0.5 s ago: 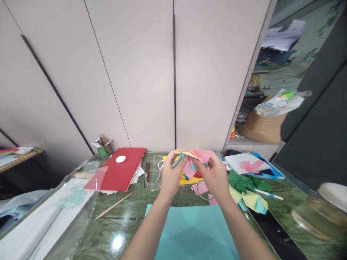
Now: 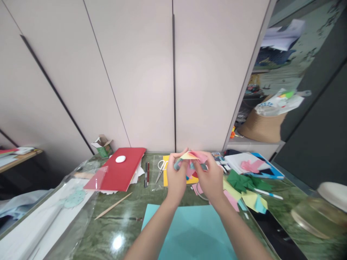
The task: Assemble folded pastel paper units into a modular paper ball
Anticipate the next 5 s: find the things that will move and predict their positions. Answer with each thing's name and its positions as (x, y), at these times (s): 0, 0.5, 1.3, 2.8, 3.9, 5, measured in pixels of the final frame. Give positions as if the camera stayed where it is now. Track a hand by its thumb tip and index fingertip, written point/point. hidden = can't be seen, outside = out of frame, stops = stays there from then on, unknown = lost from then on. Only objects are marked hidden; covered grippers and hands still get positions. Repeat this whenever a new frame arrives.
pastel modular origami piece: (191, 160) (192, 160) (187, 162) (190, 160) (200, 181) (197, 185)
left hand: (187, 157)/(186, 157) (191, 162)/(191, 156) (184, 162)/(188, 155) (189, 158)/(183, 160) (191, 168)/(191, 166) (193, 172)/(191, 163)
right hand: (195, 159)/(194, 153) (196, 157)/(195, 155) (195, 161)/(189, 153) (192, 160)/(198, 146) (206, 164)/(203, 153) (201, 175)/(199, 172)

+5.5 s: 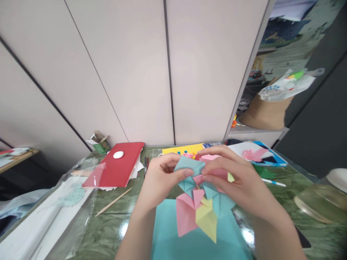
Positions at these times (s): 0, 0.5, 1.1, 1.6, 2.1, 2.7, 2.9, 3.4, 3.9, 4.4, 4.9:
pastel modular origami piece: (200, 190) (199, 188) (192, 172) (196, 179) (196, 181) (196, 177) (195, 177) (196, 182) (195, 175) (199, 177) (200, 167)
left hand: (194, 172)/(192, 163) (195, 169)/(192, 165) (188, 165)/(189, 162) (194, 167)/(191, 161) (192, 169)/(194, 163) (194, 173)/(194, 160) (192, 168)/(190, 164) (189, 162)/(185, 167) (186, 159)/(185, 159) (194, 167)/(193, 161) (188, 160)/(188, 146)
right hand: (206, 173)/(200, 179) (202, 174)/(204, 178) (205, 170)/(203, 174) (202, 171)/(206, 173) (202, 165)/(206, 169) (205, 161)/(208, 166) (202, 163)/(205, 169) (207, 167)/(202, 162) (212, 161)/(212, 161) (203, 164)/(204, 161) (205, 158)/(206, 160)

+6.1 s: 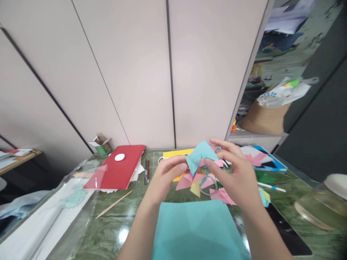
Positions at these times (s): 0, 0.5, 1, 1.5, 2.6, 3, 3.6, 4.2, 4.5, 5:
pastel modular origami piece: (199, 165) (197, 173) (199, 176) (200, 160) (194, 171) (195, 167) (193, 173) (190, 161) (191, 162) (190, 164)
left hand: (190, 165)/(200, 161) (193, 168)/(195, 163) (197, 169)/(198, 167) (200, 172)/(192, 146) (198, 167)/(196, 169) (194, 164)/(188, 152) (195, 166)/(188, 167) (187, 157)/(187, 154) (188, 157)/(190, 157) (190, 160)/(185, 166)
right hand: (207, 160)/(208, 166) (202, 166)/(206, 172) (201, 166)/(202, 169) (209, 154)/(212, 154) (201, 164)/(194, 169) (201, 162)/(197, 149) (199, 164)/(191, 148) (193, 165)/(191, 160) (196, 163)/(193, 161) (196, 162)/(195, 164)

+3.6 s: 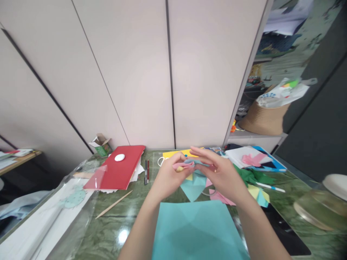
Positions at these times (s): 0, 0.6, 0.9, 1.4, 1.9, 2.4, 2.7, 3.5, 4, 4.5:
pastel modular origami piece: (192, 173) (190, 161) (190, 162) (189, 164) (194, 159) (192, 160) (189, 155) (190, 161) stops
left hand: (194, 166)/(187, 168) (186, 157)/(187, 155) (187, 157)/(189, 158) (189, 160)/(184, 166) (189, 159)/(190, 148) (186, 160)/(184, 163) (182, 155)/(181, 156) (187, 161)/(187, 156) (186, 159)/(185, 156) (185, 160)/(183, 148)
right hand: (198, 164)/(190, 148) (192, 165)/(190, 160) (195, 163)/(192, 161) (196, 163)/(194, 164) (199, 160)/(197, 160) (197, 163)/(195, 154) (197, 164)/(199, 139) (202, 163)/(196, 149) (200, 162)/(193, 158) (198, 161)/(201, 161)

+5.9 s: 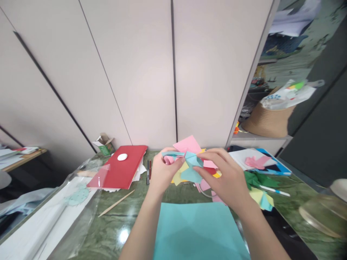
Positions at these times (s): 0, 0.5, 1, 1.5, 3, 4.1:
left hand: (184, 157)/(181, 154) (182, 156)/(181, 152) (186, 160)/(186, 154) (184, 157)/(181, 151) (188, 158)/(184, 153) (190, 163)/(188, 156)
right hand: (198, 167)/(197, 158) (196, 168)/(189, 166) (198, 164)/(196, 165) (201, 164)/(198, 159) (201, 162)/(200, 154) (208, 168)/(199, 166)

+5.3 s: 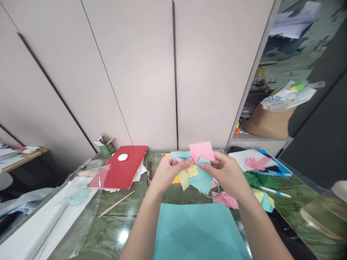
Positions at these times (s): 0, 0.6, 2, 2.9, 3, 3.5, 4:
pastel modular origami piece: (195, 165) (198, 159) (194, 149) (193, 163) (193, 163) (195, 152) (193, 176)
left hand: (192, 161)/(188, 171) (190, 160)/(189, 149) (189, 159)/(185, 146) (183, 155)/(176, 145) (181, 153)/(173, 143) (188, 157)/(180, 143) (190, 169)/(189, 157)
right hand: (199, 163)/(196, 156) (208, 155)/(206, 157) (205, 157)/(206, 152) (205, 161)/(201, 154) (204, 160)/(200, 153) (202, 159)/(203, 155) (198, 174)/(199, 181)

